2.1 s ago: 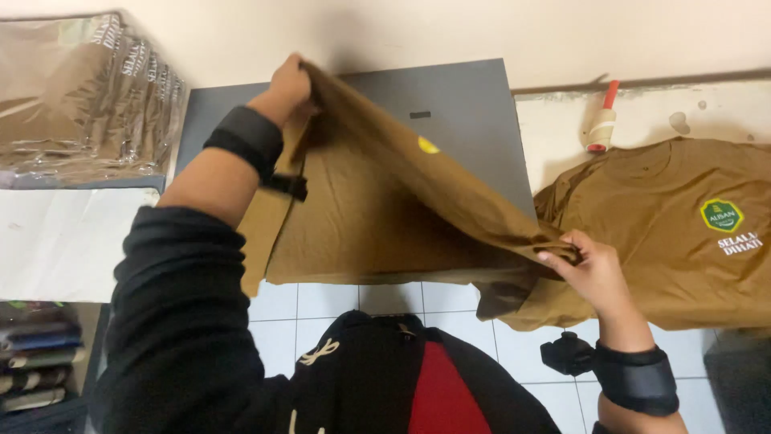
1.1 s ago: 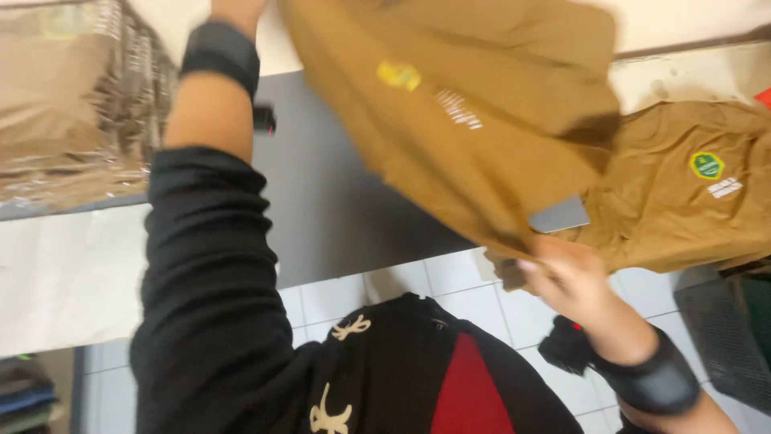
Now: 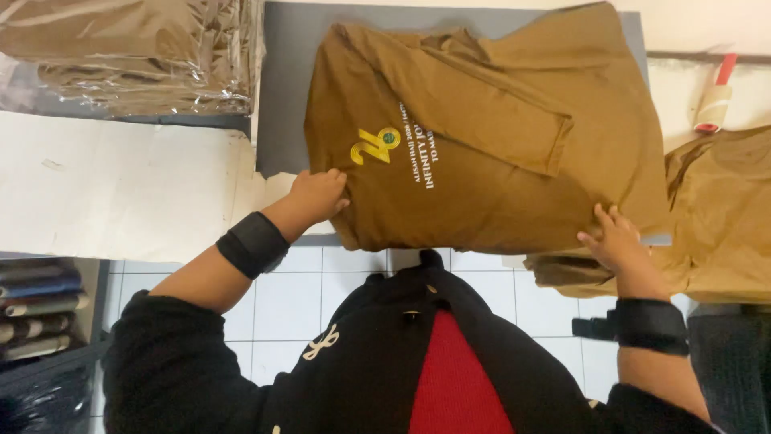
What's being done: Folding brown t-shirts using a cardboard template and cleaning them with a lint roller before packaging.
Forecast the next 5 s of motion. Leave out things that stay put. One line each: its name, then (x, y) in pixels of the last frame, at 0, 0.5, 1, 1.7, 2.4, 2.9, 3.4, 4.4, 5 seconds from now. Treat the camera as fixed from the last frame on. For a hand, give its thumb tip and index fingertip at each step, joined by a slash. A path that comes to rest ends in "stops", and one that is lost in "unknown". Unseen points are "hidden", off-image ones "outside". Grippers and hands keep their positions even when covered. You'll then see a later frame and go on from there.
brown long-sleeved t-shirt with yellow 26 print: (488, 135) (491, 136) (488, 136) (476, 140) (502, 133) (501, 140) (500, 145) (497, 131) (479, 123)
left hand: (346, 205)/(339, 185) (366, 211)/(350, 185) (375, 225)/(352, 191) (379, 225)/(356, 190) (376, 219)/(356, 181) (375, 214)/(355, 177) (375, 218)/(354, 181) (342, 92)/(321, 50) (314, 85)/(292, 44)
right hand: (582, 239)/(598, 206) (557, 188)/(568, 167) (531, 159)/(542, 148) (510, 124)/(517, 113) (568, 164)/(596, 154) (573, 149)/(582, 141) unknown

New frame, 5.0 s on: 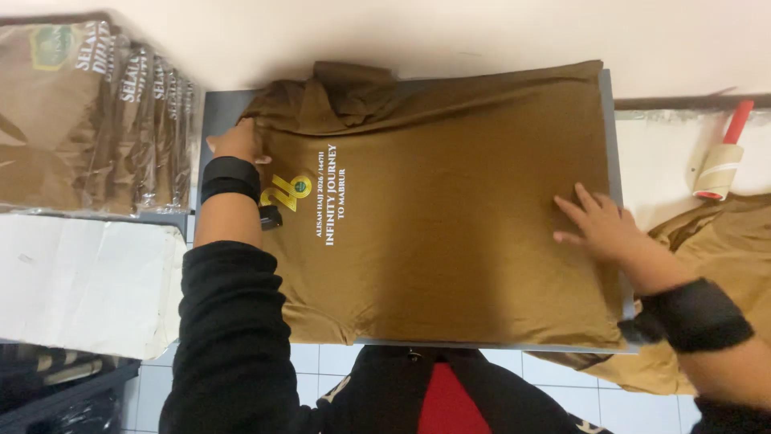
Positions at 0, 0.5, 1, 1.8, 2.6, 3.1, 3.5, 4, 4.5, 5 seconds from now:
brown long-sleeved t-shirt with yellow 26 print: (434, 211) (425, 210) (450, 188) (414, 237) stops
white cardboard folding template: (75, 286) (75, 286) (81, 279) (106, 266) (422, 210) (426, 205) (411, 211) (406, 224) (409, 210) (405, 214)
left hand: (269, 163)/(248, 122) (223, 226)/(217, 181) (152, 356)/(139, 324) (48, 365)/(52, 356) (313, 320)/(314, 294) (303, 298)/(300, 272) (290, 293)/(285, 267) (293, 294)/(287, 266) (294, 296)/(284, 268) (301, 299)/(277, 269)
right hand: (558, 237)/(560, 194) (585, 271)/(596, 230) (521, 286)/(533, 252) (361, 347)/(355, 314) (523, 234)/(531, 209) (547, 238)/(590, 217) (559, 234)/(578, 231) (539, 264)/(548, 247) (512, 276)/(534, 247) (514, 286)/(507, 261)

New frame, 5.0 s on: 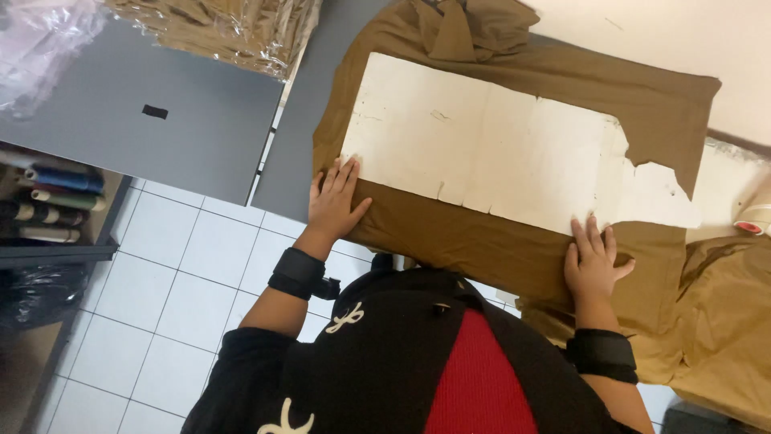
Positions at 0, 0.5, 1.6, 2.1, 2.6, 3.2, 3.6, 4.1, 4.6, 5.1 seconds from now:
brown long-sleeved t-shirt with yellow 26 print: (512, 163) (496, 162) (493, 164) (501, 146) (501, 146) (486, 141) (486, 140) (512, 166) (502, 118) (527, 99)
white cardboard folding template: (500, 145) (484, 142) (484, 146) (495, 130) stops
left hand: (368, 200)/(355, 163) (352, 196)/(340, 156) (348, 190)/(339, 153) (348, 173)/(340, 142) (343, 163)/(339, 144) (356, 231)/(347, 216) (347, 278)/(347, 271) (263, 243)/(273, 241) unknown
right hand: (572, 247)/(573, 222) (555, 245)/(556, 221) (562, 242)/(577, 218) (624, 272)/(651, 262) (631, 285)/(661, 277) (618, 300)/(630, 292) (639, 297)/(632, 289) (700, 309)/(694, 307) (755, 183)/(744, 175) (614, 198)/(637, 172)

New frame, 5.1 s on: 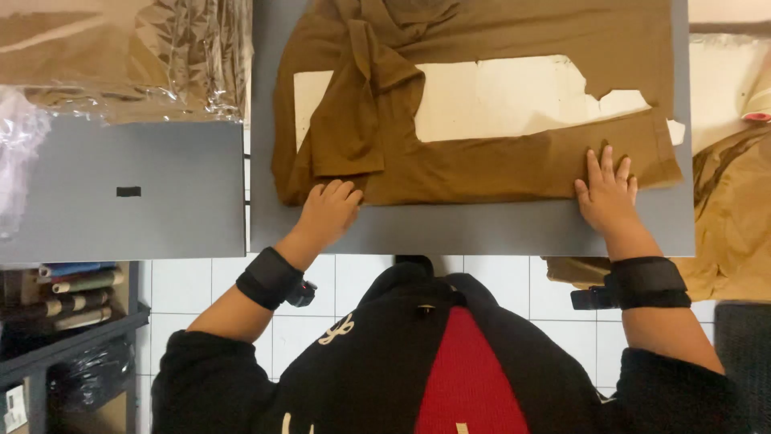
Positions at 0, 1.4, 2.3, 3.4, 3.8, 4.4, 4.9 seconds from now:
brown long-sleeved t-shirt with yellow 26 print: (470, 108) (451, 131) (454, 138) (457, 137) (455, 149) (462, 141) (456, 151)
left hand: (356, 211)/(355, 199) (340, 223)/(327, 195) (342, 225)/(324, 194) (335, 217)/(317, 189) (338, 222)/(322, 195) stops
right hand: (576, 183)/(590, 151) (385, 211)/(363, 176) (668, 136)/(664, 129) (626, 107)/(649, 108) (607, 197)/(617, 184) (594, 184)/(614, 157) (611, 197)/(612, 159)

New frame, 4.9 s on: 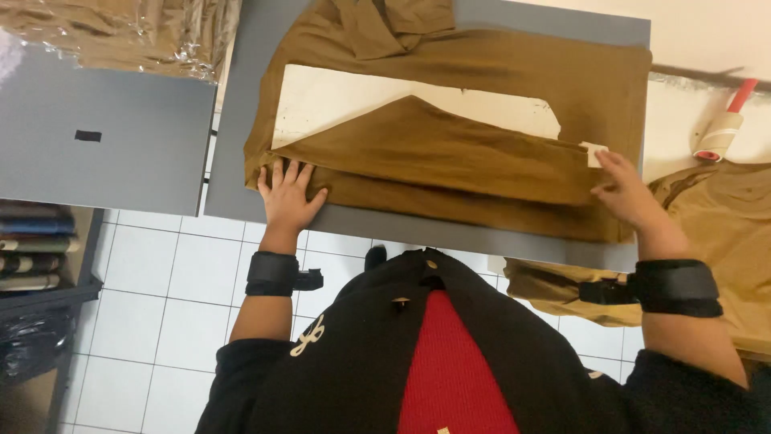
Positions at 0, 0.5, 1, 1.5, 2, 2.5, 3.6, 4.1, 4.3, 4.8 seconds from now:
brown long-sleeved t-shirt with yellow 26 print: (446, 133) (449, 129) (440, 141) (433, 139) (432, 138) (439, 140) (446, 133) (443, 112) (427, 130) (424, 145)
white cardboard folding template: (448, 101) (448, 101) (437, 109) (422, 107) (423, 112) (430, 112) (449, 95) stops
left hand: (323, 191)/(308, 162) (322, 190)/(304, 166) (318, 197)/(299, 171) (320, 203)/(303, 181) (313, 199)/(299, 178) (308, 195)/(296, 175) (379, 24)/(382, 22) outside unknown
right hand: (592, 191)/(595, 153) (572, 229)/(585, 196) (571, 238)/(581, 200) (483, 139)/(476, 112) (462, 131)/(459, 110) (466, 133)/(457, 110) (561, 84)/(548, 53) (593, 59)/(586, 53) (631, 86)/(624, 85) (533, 179)/(543, 156)

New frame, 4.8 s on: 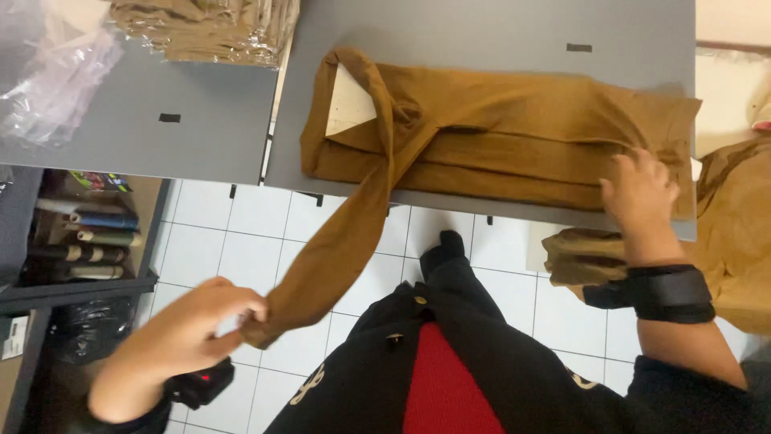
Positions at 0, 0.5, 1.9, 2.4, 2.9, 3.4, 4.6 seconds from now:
brown long-sleeved t-shirt with yellow 26 print: (494, 139) (479, 151) (488, 156) (486, 162) (484, 154) (489, 145) (460, 129)
white cardboard folding template: (349, 104) (349, 104) (330, 110) (326, 123) (322, 121) (327, 117) (327, 117)
left hand: (245, 332)/(254, 319) (351, 349)/(363, 330) (343, 161)/(338, 130) (343, 171)/(332, 135) (341, 173)/(331, 136) (369, 212)/(387, 203) (348, 196)/(359, 177)
right hand: (601, 184)/(613, 160) (389, 311)/(354, 292) (653, 173)/(682, 174) (653, 196)/(672, 178) (574, 203)/(595, 170) (552, 215)/(566, 194) (403, 235)/(402, 232)

